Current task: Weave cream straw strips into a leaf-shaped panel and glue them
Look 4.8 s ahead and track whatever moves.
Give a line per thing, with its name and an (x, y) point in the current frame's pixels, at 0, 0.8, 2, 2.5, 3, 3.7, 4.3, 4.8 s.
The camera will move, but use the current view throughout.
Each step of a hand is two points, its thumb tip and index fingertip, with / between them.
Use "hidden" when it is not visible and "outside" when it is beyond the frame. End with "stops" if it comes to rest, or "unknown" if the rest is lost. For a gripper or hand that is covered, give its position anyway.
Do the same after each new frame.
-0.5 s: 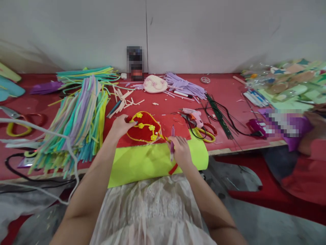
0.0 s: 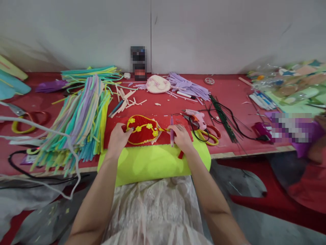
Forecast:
light purple pen: (172, 131) (172, 129) (171, 130) (171, 130) (175, 141) stops
left hand: (132, 128)/(126, 127) (146, 128)/(145, 115) (145, 118)/(147, 118) (152, 127)/(154, 120) (151, 125)/(153, 120) (154, 130)/(155, 122) stops
right hand: (171, 131)/(167, 130) (171, 130)/(167, 128) (170, 131)/(166, 129) (170, 130)/(169, 128) (168, 132)/(164, 133) (164, 133)/(165, 138) stops

